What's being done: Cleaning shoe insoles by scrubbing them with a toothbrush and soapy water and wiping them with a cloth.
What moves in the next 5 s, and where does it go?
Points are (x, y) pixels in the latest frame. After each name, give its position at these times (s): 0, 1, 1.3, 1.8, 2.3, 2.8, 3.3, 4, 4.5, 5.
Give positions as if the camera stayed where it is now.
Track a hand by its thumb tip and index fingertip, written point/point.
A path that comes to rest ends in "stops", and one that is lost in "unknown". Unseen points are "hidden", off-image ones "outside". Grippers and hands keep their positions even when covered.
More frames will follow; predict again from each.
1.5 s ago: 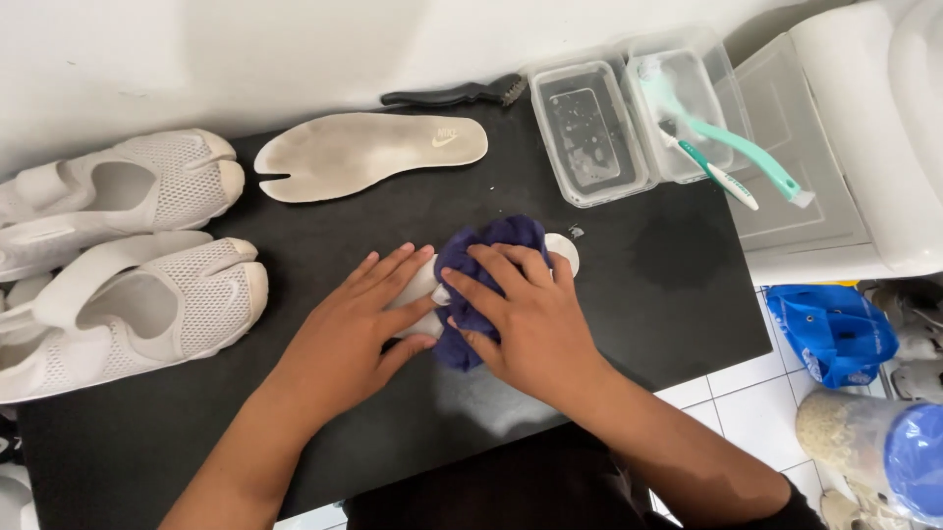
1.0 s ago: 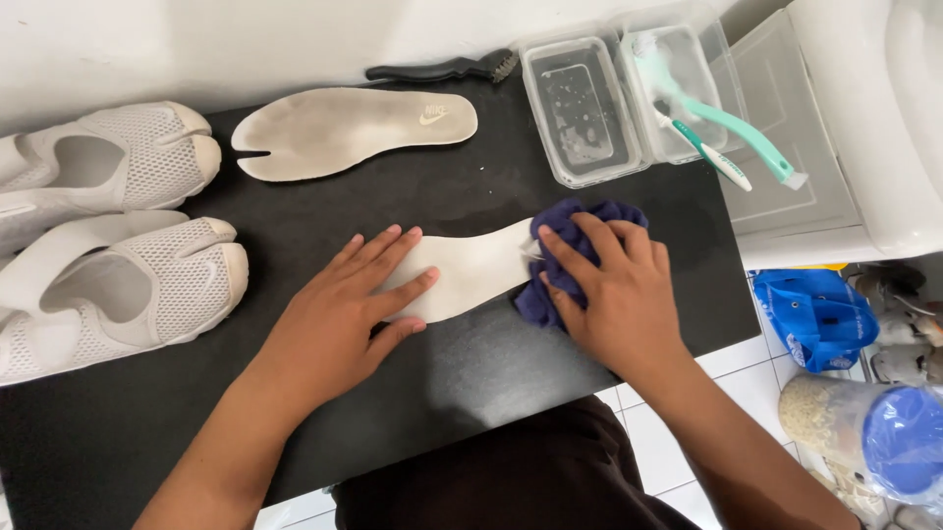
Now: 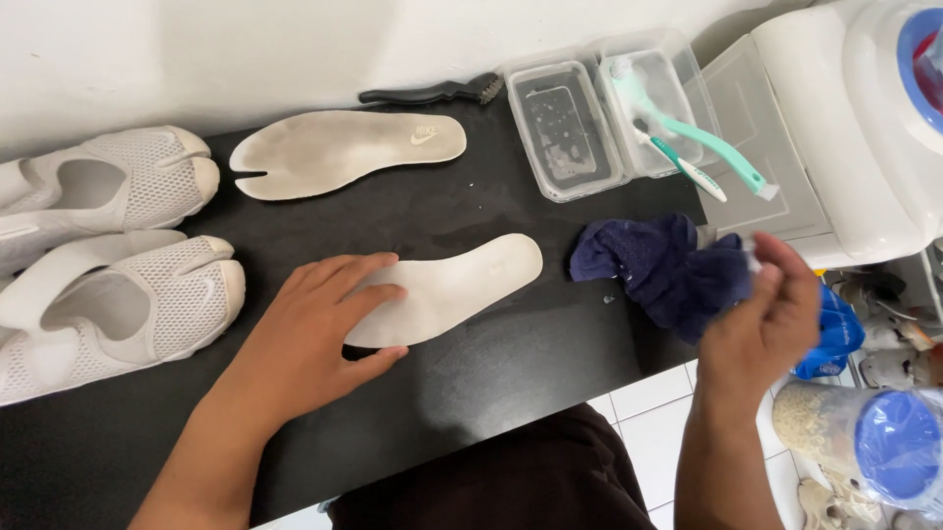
white split-toe insole: (427, 294) (396, 321) (393, 321) (383, 313) (424, 301) (459, 296) (462, 290) (456, 307) (455, 287) (455, 308)
dark purple cloth: (666, 272) (600, 280) (668, 237) (573, 287) (677, 229) (642, 254) (662, 253) stops
left hand: (400, 349)/(402, 300) (349, 377)/(361, 327) (341, 377)/(351, 327) (335, 375)/(338, 326) (386, 360)/(386, 315) (431, 345)/(421, 324) (412, 296)/(409, 274) (411, 384)/(406, 309) (366, 304)/(392, 275) (451, 354)/(411, 267)
right hand: (776, 272)/(764, 239) (558, 325)/(544, 292) (623, 253)/(621, 227) (526, 332)/(514, 314) (635, 247)/(633, 223) (613, 269)/(609, 254) (647, 244)/(652, 257) (525, 284)/(527, 251) (530, 339)/(545, 312) (480, 408)/(507, 375)

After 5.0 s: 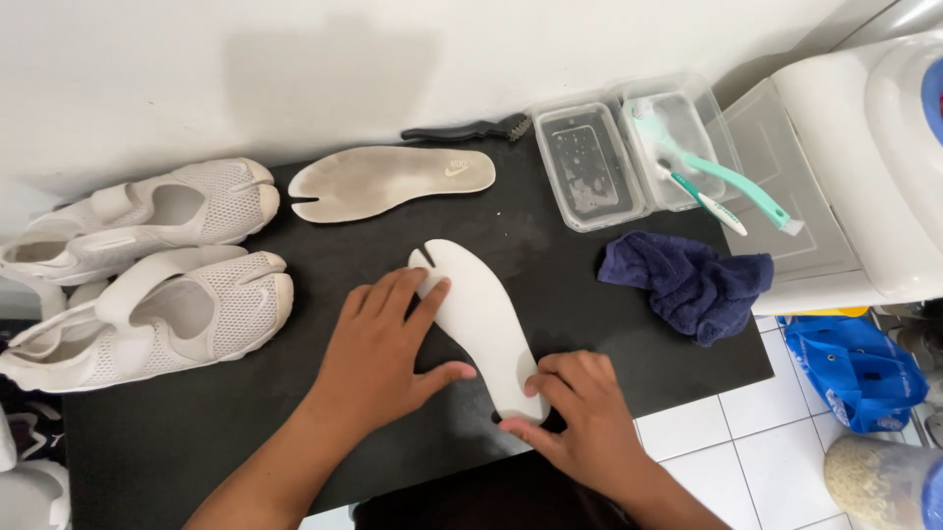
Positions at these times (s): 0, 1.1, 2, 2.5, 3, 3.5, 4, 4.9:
white split-toe insole: (482, 327) (476, 332) (473, 352) (469, 337) (456, 317) (467, 323) (471, 296) (474, 293)
white and green toothbrush: (700, 196) (698, 188) (710, 225) (663, 227) (638, 230) (633, 239) (622, 245) (551, 290)
left hand: (476, 370)/(443, 286) (462, 410)/(477, 343) (447, 359)/(456, 319) (465, 370)/(420, 306) (453, 358)/(402, 306) (445, 400)/(411, 320) (464, 377)/(431, 298) (461, 363)/(441, 306)
right hand: (501, 425)/(529, 394) (702, 221)/(702, 192) (735, 253)/(727, 252) (689, 254)/(683, 246) (658, 254)/(652, 257) (653, 267)/(646, 268) (641, 273)/(628, 276) (556, 309)/(558, 322)

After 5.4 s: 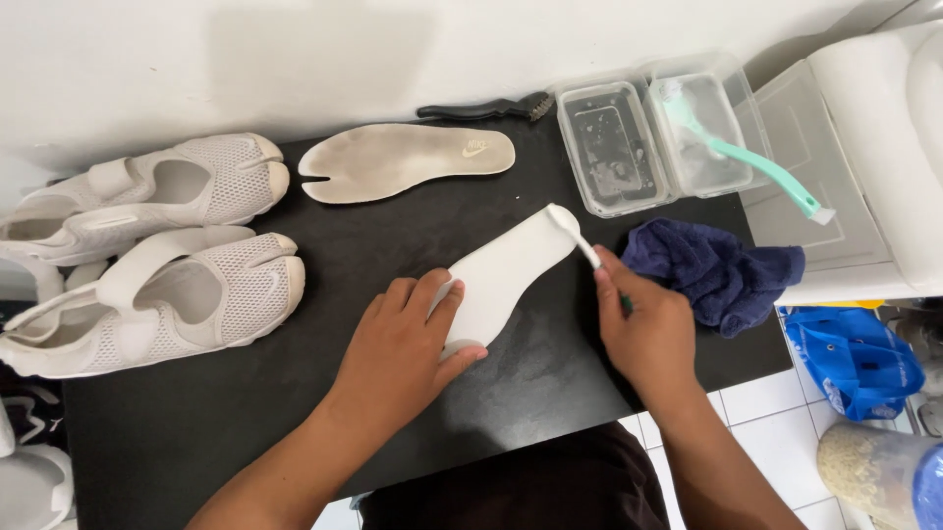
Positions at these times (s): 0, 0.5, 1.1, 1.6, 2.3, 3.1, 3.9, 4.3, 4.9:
white and green toothbrush: (592, 256) (607, 271) (577, 269) (585, 254) (594, 248) (569, 264) (569, 310) (589, 286) (512, 303)
right hand: (601, 276)/(594, 272) (618, 293)/(611, 299) (587, 290)/(580, 267) (597, 273)/(592, 245) (604, 265)/(599, 239) (579, 282)/(579, 256) (581, 336)/(573, 311) (588, 321)/(590, 324) (516, 324)/(524, 331)

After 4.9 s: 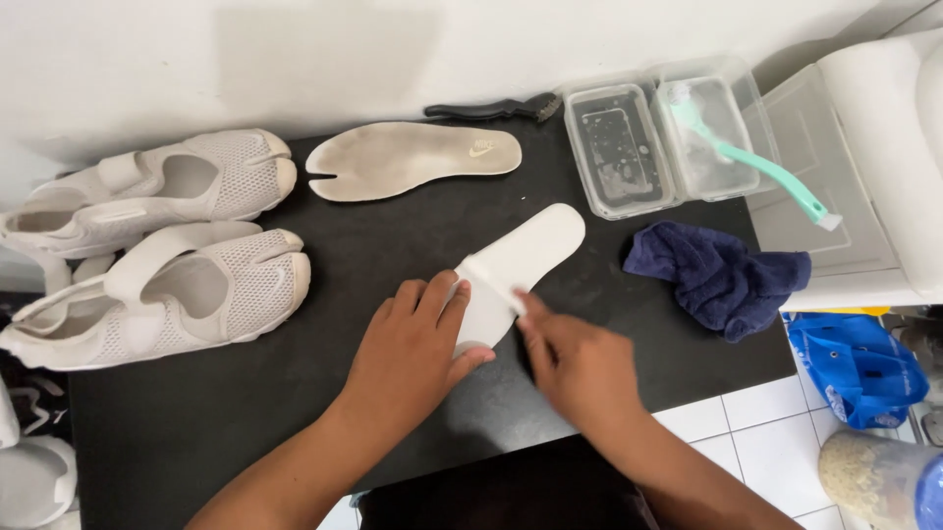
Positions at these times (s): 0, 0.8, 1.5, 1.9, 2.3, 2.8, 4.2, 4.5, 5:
white and green toothbrush: (516, 303) (600, 280) (585, 312) (586, 314) (531, 324) (537, 287) (601, 292) (653, 282) (638, 285)
right hand: (520, 324)/(528, 332) (618, 299)/(613, 283) (595, 335)/(596, 333) (594, 345)/(588, 325) (548, 348)/(538, 314) (543, 312)/(548, 316) (605, 313)/(609, 280) (661, 311)/(660, 281) (654, 317)/(644, 289)

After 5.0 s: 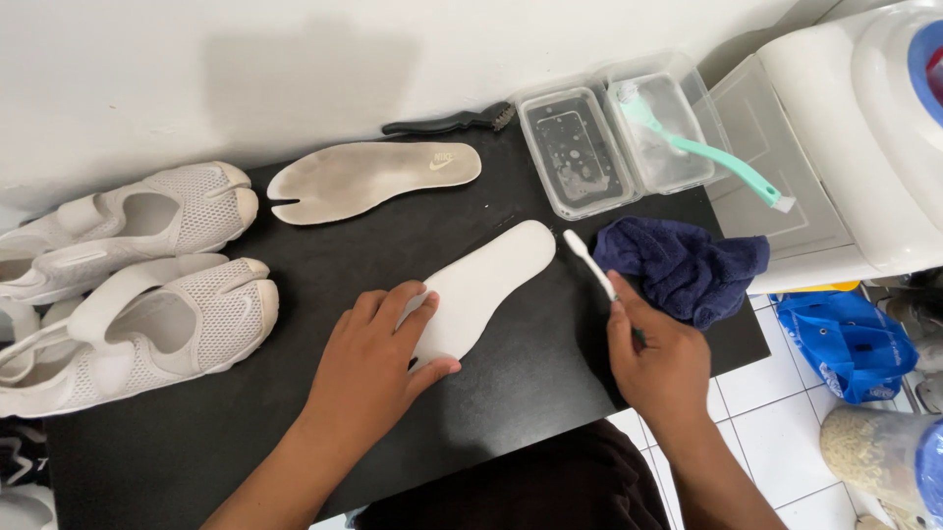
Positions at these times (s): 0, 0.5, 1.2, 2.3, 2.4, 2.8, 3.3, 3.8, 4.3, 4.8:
white and green toothbrush: (604, 281) (582, 286) (530, 282) (488, 319) (546, 281) (532, 314) (566, 301) (580, 264) (521, 276) (516, 294)
right hand: (622, 311)/(611, 285) (599, 312)/(590, 280) (549, 308)/(533, 279) (507, 344)/(499, 336) (559, 306)/(554, 277) (549, 339)/(542, 314) (580, 328)/(579, 294) (591, 285)/(587, 255) (533, 298)/(532, 287) (530, 317)/(525, 286)

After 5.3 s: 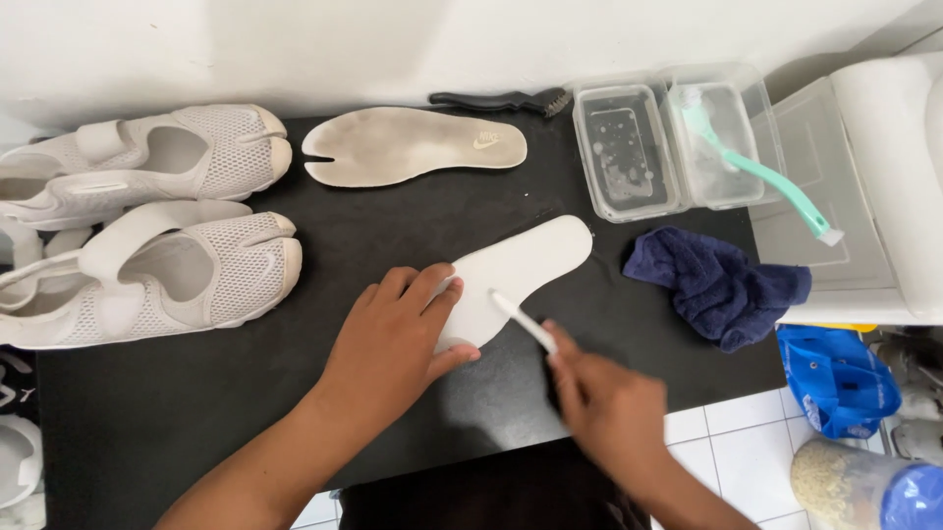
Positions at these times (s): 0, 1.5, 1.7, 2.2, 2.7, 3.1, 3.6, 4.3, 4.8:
dark purple cloth: (716, 284) (716, 284) (716, 284) (716, 284) (716, 284) (716, 284) (716, 284) (654, 313) (500, 302)
white and green toothbrush: (541, 336) (514, 299) (554, 271) (518, 305) (585, 305) (577, 304) (755, 215) (741, 193) (741, 193)
left hand: (473, 353)/(452, 286) (471, 355)/(451, 282) (467, 353)/(452, 292) (473, 354)/(450, 285) (472, 353)/(451, 284) (471, 351)/(450, 282) (463, 352)/(455, 284) (455, 357)/(451, 301) (456, 357)/(433, 320)
right hand: (558, 361)/(550, 333) (526, 328)/(519, 290) (567, 295)/(556, 278) (531, 331)/(525, 300) (595, 333)/(598, 297) (586, 332)/(587, 297) (742, 217)/(748, 198) (644, 331)/(654, 281) (462, 331)/(451, 297)

